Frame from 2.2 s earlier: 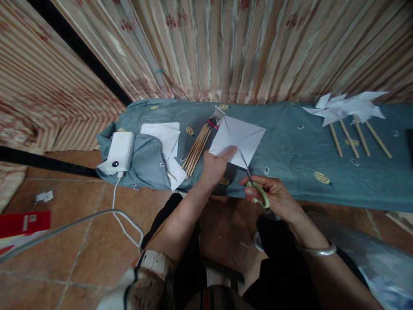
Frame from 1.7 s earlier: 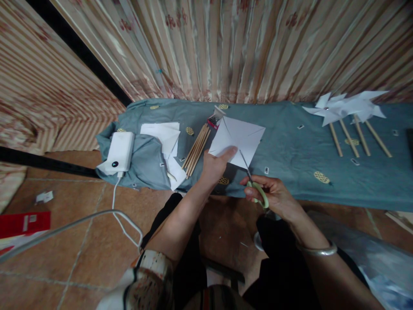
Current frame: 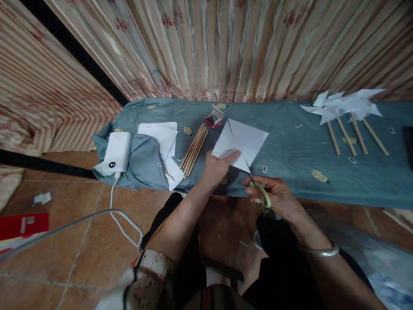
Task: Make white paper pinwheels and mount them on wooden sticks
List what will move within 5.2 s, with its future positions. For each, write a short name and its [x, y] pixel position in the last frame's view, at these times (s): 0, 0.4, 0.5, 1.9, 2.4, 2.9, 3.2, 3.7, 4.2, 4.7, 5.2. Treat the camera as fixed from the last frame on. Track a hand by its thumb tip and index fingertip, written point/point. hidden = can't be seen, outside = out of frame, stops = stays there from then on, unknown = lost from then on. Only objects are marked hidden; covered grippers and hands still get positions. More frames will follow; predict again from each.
green-handled scissors: [255, 183] [275, 184] [282, 176] [279, 140] [276, 145] [271, 140] stops
green and white glue stick: hidden hidden hidden [229, 139] [227, 141] [230, 139] [251, 149] [271, 149] [273, 148] [257, 150] [250, 152]
white glue stick cap: hidden hidden hidden [222, 145] [218, 145] [218, 142] [235, 153] [215, 147] [216, 145] stops
left hand: [239, 152]/[236, 150] [238, 148]/[233, 145] [239, 151]/[234, 148] [223, 149]/[225, 139] [219, 149]/[223, 139] [224, 146]/[224, 139] [244, 158]/[242, 150] [218, 152]/[222, 144] [231, 157]/[236, 146] [252, 155]/[245, 148] [246, 158]/[240, 149]
right hand: [242, 192]/[244, 188] [259, 188]/[262, 183] [269, 182]/[273, 175] [278, 155]/[286, 151] [276, 157]/[284, 154] [279, 148]/[282, 146] [251, 152]/[250, 147] [276, 144]/[271, 148] [282, 143]/[281, 149] [257, 153]/[258, 145] [265, 149]/[259, 150]

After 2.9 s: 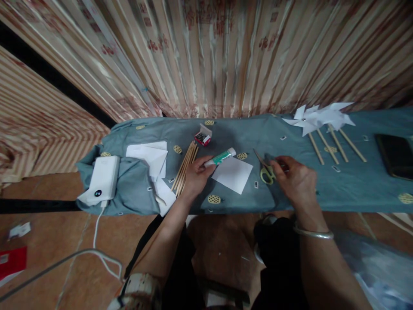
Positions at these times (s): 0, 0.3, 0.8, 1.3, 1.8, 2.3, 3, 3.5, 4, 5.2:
green and white glue stick: [221, 158] [240, 171] [260, 169] [262, 168] [247, 171] [240, 173] [240, 174] [243, 173] [243, 174] hidden
white glue stick cap: [209, 164] [225, 176] [206, 168] [207, 166] stops
left hand: [215, 166]/[214, 158] [235, 180]/[232, 170] [210, 172]/[213, 164] [222, 177]/[226, 166] [242, 176]/[236, 168] [237, 181]/[230, 170] [237, 181]/[231, 171] [240, 180]/[236, 171] [240, 181]/[235, 173] [237, 195]/[239, 181]
right hand: [269, 164]/[271, 161] [240, 175]/[240, 168] [263, 165]/[260, 168] [269, 164]/[269, 168] [247, 174]/[247, 165] [254, 171]/[249, 170] [255, 170]/[251, 174] [254, 168]/[249, 167] [255, 169]/[248, 167] unknown

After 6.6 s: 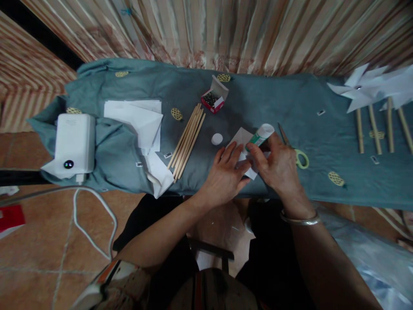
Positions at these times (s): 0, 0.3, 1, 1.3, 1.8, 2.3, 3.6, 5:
white square pinwheel paper: [243, 150] [243, 150] [244, 151] [244, 150] [245, 151] hidden [245, 151] [277, 168]
green and white glue stick: [259, 138] [259, 139] [259, 143] [261, 143] [263, 141] [262, 139] [259, 141] [285, 157]
white glue stick cap: [217, 139] [217, 139] [217, 139] [217, 139] [217, 139] [217, 139] [217, 139] [240, 147]
right hand: [248, 144]/[256, 144] [247, 147]/[253, 142] [250, 151]/[253, 143] [252, 151]/[255, 143] [253, 149]/[257, 144] [252, 146]/[258, 146] [248, 150]/[253, 142] [293, 159]/[292, 156]

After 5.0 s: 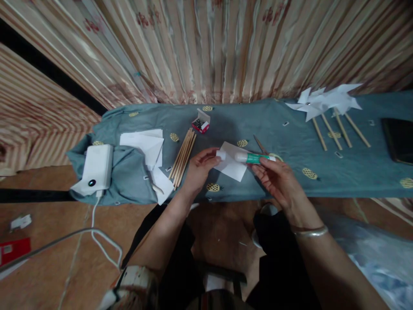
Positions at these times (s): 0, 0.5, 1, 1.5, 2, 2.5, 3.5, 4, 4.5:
white square pinwheel paper: [232, 162] [232, 162] [232, 162] [232, 162] [232, 162] [233, 161] [239, 177] stops
green and white glue stick: [254, 158] [249, 160] [245, 164] [233, 167] [204, 152] stops
white glue stick cap: [221, 155] [227, 158] [229, 163] [219, 168] [194, 157] stops
left hand: [221, 159]/[219, 151] [228, 161]/[226, 155] [231, 169]/[228, 159] [230, 175]/[227, 164] [200, 158]/[200, 151] [227, 176]/[230, 172] [237, 191]/[239, 190] stops
right hand: [258, 159]/[260, 157] [254, 161]/[256, 158] [250, 162]/[250, 163] [238, 161]/[237, 166] [243, 165]/[243, 162] [249, 175]/[238, 165] [246, 187]/[244, 187] [242, 182]/[242, 184] [242, 183]/[242, 183]

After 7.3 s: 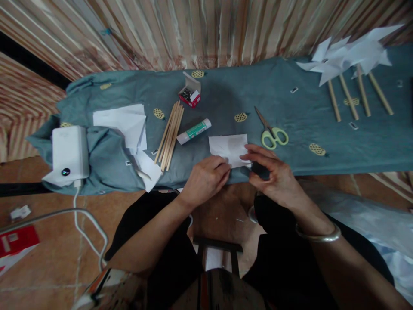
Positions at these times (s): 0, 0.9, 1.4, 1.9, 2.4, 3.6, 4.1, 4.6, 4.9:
white square pinwheel paper: [230, 152] [235, 155] [236, 155] [236, 155] [238, 156] [236, 155] stops
left hand: [230, 172]/[230, 171] [234, 179]/[239, 176] [235, 177]/[241, 173] [234, 177]/[240, 174] [235, 179]/[239, 182] [230, 172]/[235, 173] [231, 171]/[236, 172] stops
right hand: [248, 171]/[240, 161] [242, 169]/[239, 161] [243, 165]/[238, 167] [241, 165]/[239, 164] [244, 177]/[240, 177] [252, 159]/[244, 154] [247, 168]/[236, 165] stops

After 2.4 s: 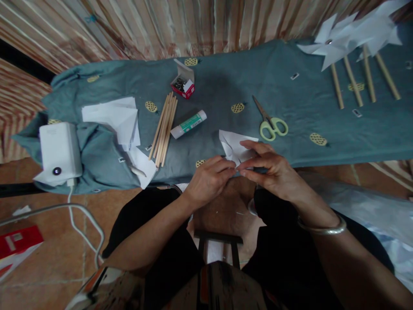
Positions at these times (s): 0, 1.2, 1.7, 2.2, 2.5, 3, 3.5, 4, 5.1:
left hand: [232, 173]/[237, 176] [227, 166]/[232, 167] [228, 165]/[233, 165] [228, 163]/[234, 163] [228, 163]/[233, 163] [227, 163]/[233, 163] [228, 165]/[233, 162] [215, 156]/[222, 155] [230, 172]/[229, 171]
right hand: [242, 171]/[237, 171] [249, 152]/[241, 147] [244, 161]/[233, 158] [245, 161]/[234, 158] [244, 161]/[234, 158] [240, 163]/[223, 153] [241, 164]/[225, 155] [251, 151]/[242, 143] [244, 164]/[241, 163]

